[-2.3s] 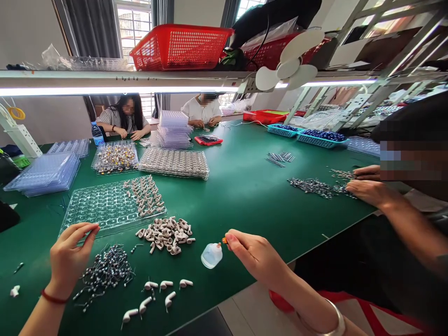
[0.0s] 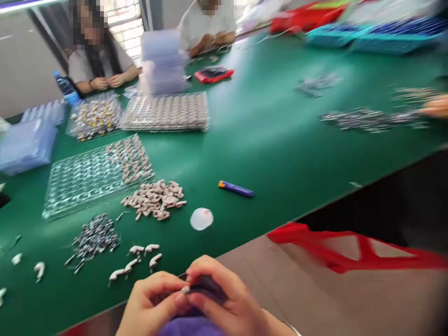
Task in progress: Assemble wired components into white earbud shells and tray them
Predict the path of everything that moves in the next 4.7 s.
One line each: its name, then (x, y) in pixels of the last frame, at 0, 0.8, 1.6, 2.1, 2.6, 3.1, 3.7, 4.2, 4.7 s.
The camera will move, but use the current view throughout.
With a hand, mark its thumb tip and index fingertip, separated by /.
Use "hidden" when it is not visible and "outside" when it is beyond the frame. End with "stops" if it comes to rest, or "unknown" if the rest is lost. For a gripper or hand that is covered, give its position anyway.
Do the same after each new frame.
white earbud shell with wire: (186, 290) (181, 306) (187, 308) (187, 309) (182, 311) (177, 304) (181, 311) (183, 315) (185, 317)
left hand: (187, 301)/(190, 299) (187, 305)/(185, 318) (192, 316)/(195, 322) (192, 318)/(194, 323) (184, 302)/(189, 313) (180, 298)/(184, 308) (184, 306)/(186, 314) (189, 310)/(190, 327) (192, 311)/(194, 328)
right hand: (193, 296)/(188, 282) (187, 298)/(177, 298) (191, 302)/(186, 309) (192, 302)/(186, 310) (193, 289)/(187, 292) (185, 288)/(180, 293) (186, 294)/(180, 305) (187, 298)/(187, 310) (189, 303)/(184, 307)

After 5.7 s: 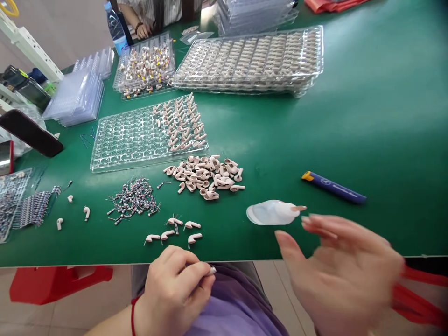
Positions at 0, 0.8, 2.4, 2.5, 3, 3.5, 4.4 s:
translucent needle-tip glue bottle: (273, 213) (273, 213) (278, 225) (274, 250) (260, 289) (256, 290) (255, 288)
white earbud shell with wire: (211, 271) (226, 291) (197, 258) stops
left hand: (205, 271)/(213, 272) (216, 287)/(227, 289) (191, 262)/(196, 259) stops
right hand: (268, 237)/(300, 222) (237, 292)/(242, 297) (267, 236)/(270, 211) (265, 257)/(261, 228) (257, 294)/(249, 271) (254, 295)/(246, 274) (253, 292)/(244, 274)

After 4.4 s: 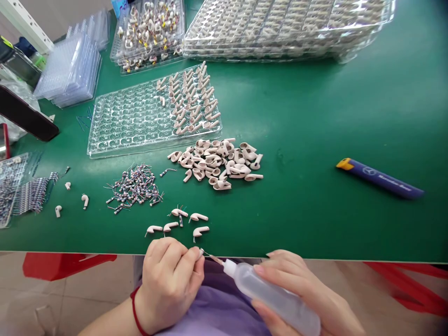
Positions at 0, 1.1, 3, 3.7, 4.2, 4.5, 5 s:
translucent needle-tip glue bottle: (273, 297) (287, 223) stops
white earbud shell with wire: (200, 252) (195, 269) (202, 266) (146, 105) (124, 101) (77, 99) (75, 105)
left hand: (195, 256)/(199, 253) (197, 264)/(200, 275) (192, 271)/(201, 267) (152, 100)/(150, 99) (126, 99)/(125, 102) (75, 104)/(81, 107) (72, 107)/(79, 108)
right hand: (263, 292)/(255, 275) (210, 270)/(203, 271) (222, 265)/(213, 269) unknown

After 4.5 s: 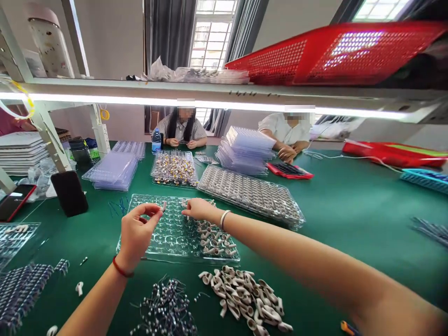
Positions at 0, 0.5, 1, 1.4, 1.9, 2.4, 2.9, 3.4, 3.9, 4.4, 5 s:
white earbud shell with wire: (162, 207) (154, 208) (165, 217) (183, 209) (186, 207) hidden hidden hidden hidden hidden hidden
left hand: (161, 211)/(161, 212) (153, 209)/(154, 210) (163, 220)/(164, 218) (180, 214)/(184, 213) (190, 207)/(189, 202) (201, 237)/(202, 240) outside outside outside outside outside
right hand: (182, 212)/(184, 208) (183, 211)/(185, 206) (184, 205)/(186, 200) (216, 214)/(217, 211) unknown

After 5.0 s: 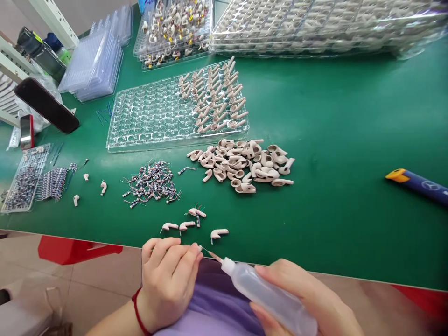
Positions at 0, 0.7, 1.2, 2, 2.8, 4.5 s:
translucent needle-tip glue bottle: (270, 297) (268, 297) (292, 293) (218, 298) (253, 292) hidden
white earbud shell with wire: (199, 248) (200, 248) (195, 269) (197, 269) (196, 275) hidden
left hand: (193, 251)/(201, 250) (193, 251)/(200, 251) (188, 270)/(198, 265) (202, 262)/(206, 273) (204, 282)/(198, 279) (196, 135)/(197, 138)
right hand: (260, 298)/(256, 271) (260, 296)/(254, 272) (269, 291)/(271, 266) (219, 277)/(207, 274) (227, 270)/(227, 265) unknown

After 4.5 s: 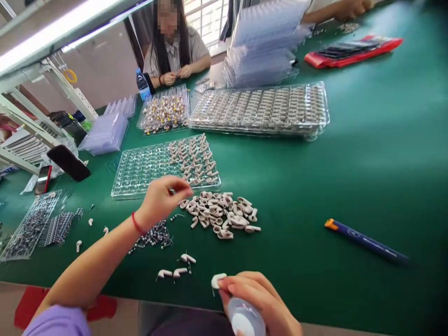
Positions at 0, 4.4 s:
left hand: (187, 193)/(189, 195) outside

